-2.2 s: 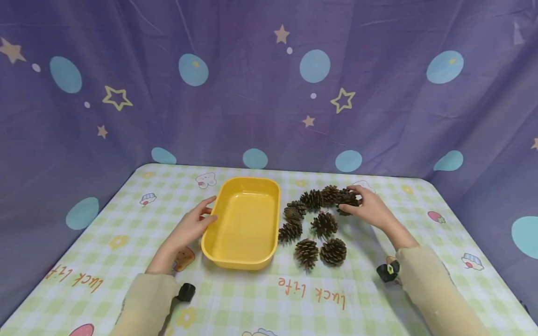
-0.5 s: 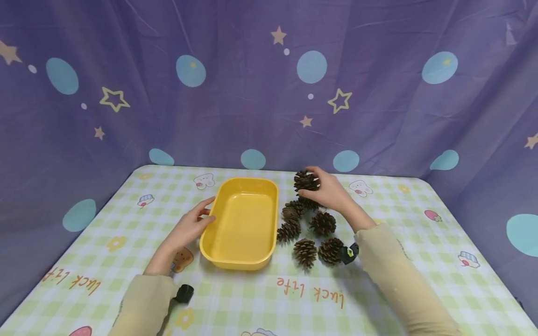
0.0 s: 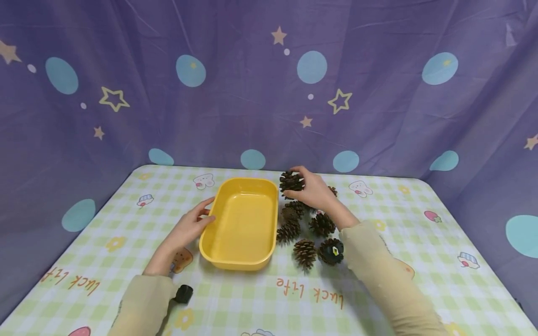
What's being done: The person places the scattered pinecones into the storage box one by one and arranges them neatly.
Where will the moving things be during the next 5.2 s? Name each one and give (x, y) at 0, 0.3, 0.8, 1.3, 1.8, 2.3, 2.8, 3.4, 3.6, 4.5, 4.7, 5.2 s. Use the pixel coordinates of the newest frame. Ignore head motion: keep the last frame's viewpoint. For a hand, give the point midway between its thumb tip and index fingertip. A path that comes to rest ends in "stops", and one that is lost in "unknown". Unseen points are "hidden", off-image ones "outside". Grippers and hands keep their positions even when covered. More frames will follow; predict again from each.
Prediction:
dark brown pinecone: (292, 183) (286, 183) (274, 185) (264, 185) (253, 187) (245, 189) (243, 190) (241, 192) stops
right hand: (281, 180) (275, 181) (264, 182) (254, 183) (244, 185) (236, 190) (235, 190) (234, 192) (234, 192) (242, 189) (249, 190) (266, 184)

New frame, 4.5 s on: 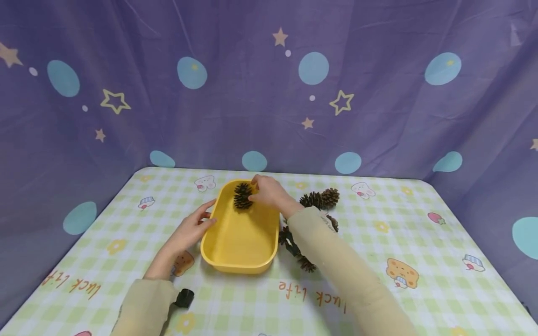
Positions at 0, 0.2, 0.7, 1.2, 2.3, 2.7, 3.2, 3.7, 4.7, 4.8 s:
small brown pinecone: (330, 198) (330, 198) (330, 198) (330, 198) (330, 198) (332, 196) (331, 196) (332, 196) (332, 185) (331, 184)
right hand: (244, 191) (250, 192) (267, 186) (290, 187) (322, 190) (322, 194) (322, 195) (322, 194) (323, 183) (321, 182)

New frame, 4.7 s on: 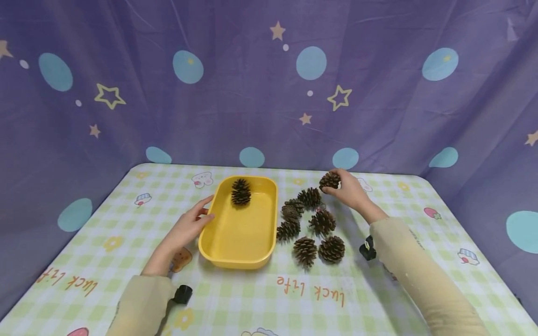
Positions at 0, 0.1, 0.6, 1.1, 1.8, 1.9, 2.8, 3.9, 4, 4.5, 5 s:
small brown pinecone: (330, 181) (329, 180) (323, 175) (312, 173) (293, 171) (290, 172) (269, 180) (264, 190) stops
right hand: (321, 179) (319, 178) (313, 171) (301, 169) (282, 168) (279, 168) (258, 177) (253, 190) stops

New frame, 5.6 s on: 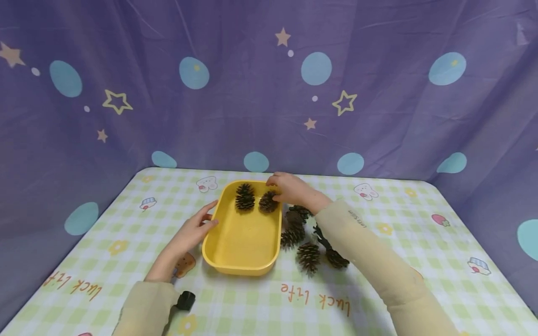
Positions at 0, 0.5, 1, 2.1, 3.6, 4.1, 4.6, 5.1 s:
round brown pinecone: (317, 200) (317, 200) (317, 200) (313, 201) (307, 192) (297, 187) (282, 187) (267, 193)
right hand: (263, 192) (282, 191) (296, 198) (302, 202) (293, 192) (282, 186) (267, 185) (254, 189)

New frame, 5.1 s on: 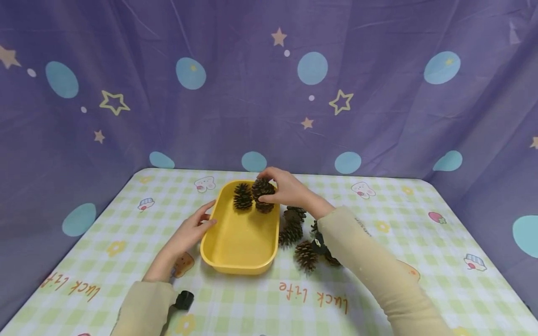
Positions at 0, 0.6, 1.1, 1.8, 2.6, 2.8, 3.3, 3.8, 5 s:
round brown pinecone: (263, 191) (249, 198) (243, 204) (237, 213) stops
right hand: (251, 189) (239, 196) (231, 202) (226, 212) (225, 211) (225, 212) (229, 208) (245, 200) (287, 202)

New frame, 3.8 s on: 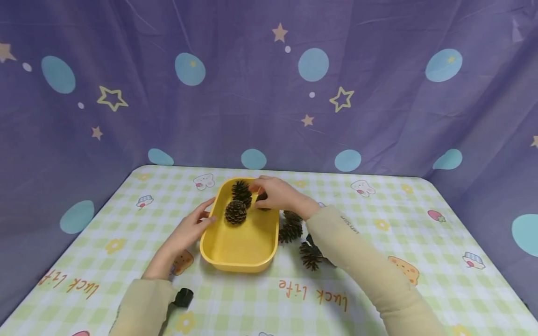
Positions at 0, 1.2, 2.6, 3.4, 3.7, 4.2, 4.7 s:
spiky brown pinecone: (292, 217) (292, 217) (295, 212) (299, 207) (298, 202) (297, 195) (290, 193)
right hand: (244, 198) (287, 201) (286, 208) (286, 207) (286, 202) (283, 197) (275, 195)

